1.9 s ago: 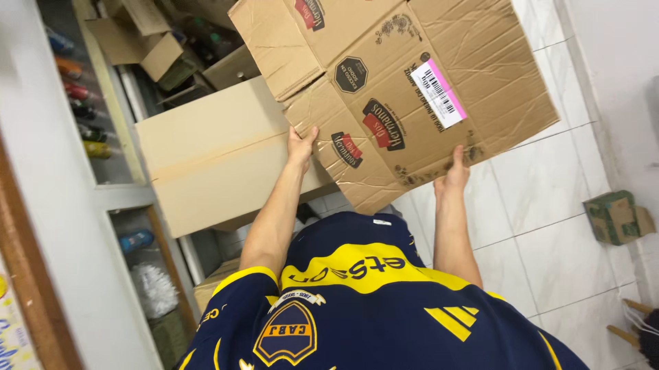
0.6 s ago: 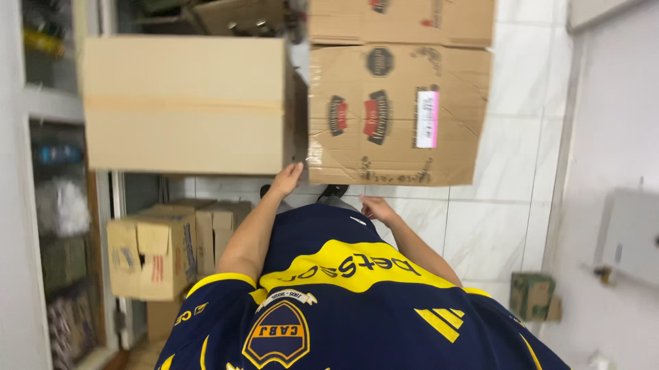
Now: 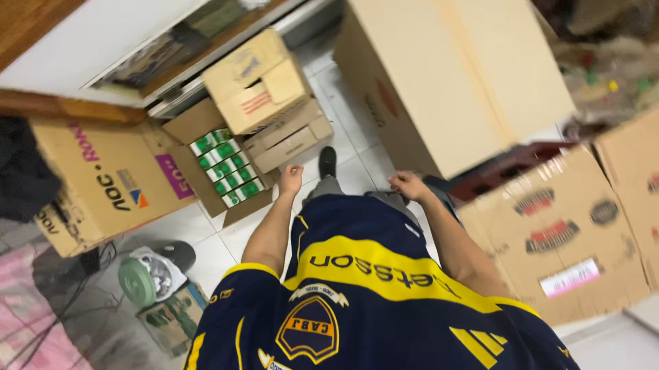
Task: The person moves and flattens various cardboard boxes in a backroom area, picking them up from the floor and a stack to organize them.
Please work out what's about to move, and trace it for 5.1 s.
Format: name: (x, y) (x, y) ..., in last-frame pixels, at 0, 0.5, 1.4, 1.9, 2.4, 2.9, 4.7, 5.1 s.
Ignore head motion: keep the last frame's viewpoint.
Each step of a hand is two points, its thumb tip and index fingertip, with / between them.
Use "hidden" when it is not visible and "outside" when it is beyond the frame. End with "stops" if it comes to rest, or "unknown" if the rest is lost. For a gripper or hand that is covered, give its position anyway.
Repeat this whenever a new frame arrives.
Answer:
cream Mantekitas cardboard box: (256, 82) (256, 82) (257, 66) outside (517, 38) (538, 39) outside outside
left hand: (304, 163)/(298, 164) (254, 133)/(242, 138) (245, 130)/(222, 120) (307, 54)/(277, 20) (416, 48)/outside (513, 13)/outside outside outside
right hand: (387, 178)/(389, 184) (322, 115)/(328, 113) (311, 82)/(319, 58) (439, 92)/(462, 68) (514, 132)/(556, 122) (503, 93)/(579, 91) (654, 140)/(648, 106) (623, 124)/(642, 101)

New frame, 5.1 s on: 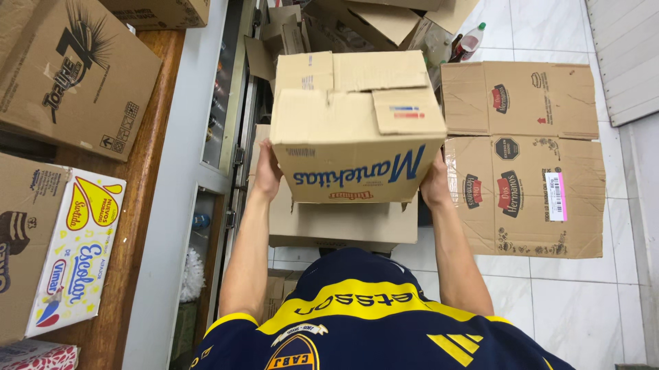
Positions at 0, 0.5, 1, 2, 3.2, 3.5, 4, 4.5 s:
cream Mantekitas cardboard box: (356, 125) (355, 126) (354, 123) (359, 126) (421, 152) (517, 168) (516, 170) (513, 154)
left hand: (259, 140)/(283, 131) (297, 112)/(275, 97) (342, 108)/(298, 68) (238, 75)/(254, 70) (333, 147)/(317, 164) (403, 172)/(394, 160) (455, 164)/(439, 151) (473, 196)/(460, 173)
right hand: (434, 154)/(425, 132) (417, 166)/(432, 133) (371, 167)/(400, 129) (438, 158)/(430, 147) (485, 200)/(495, 194) (573, 239)/(573, 233) (562, 233)/(553, 232) (533, 230)/(544, 217)

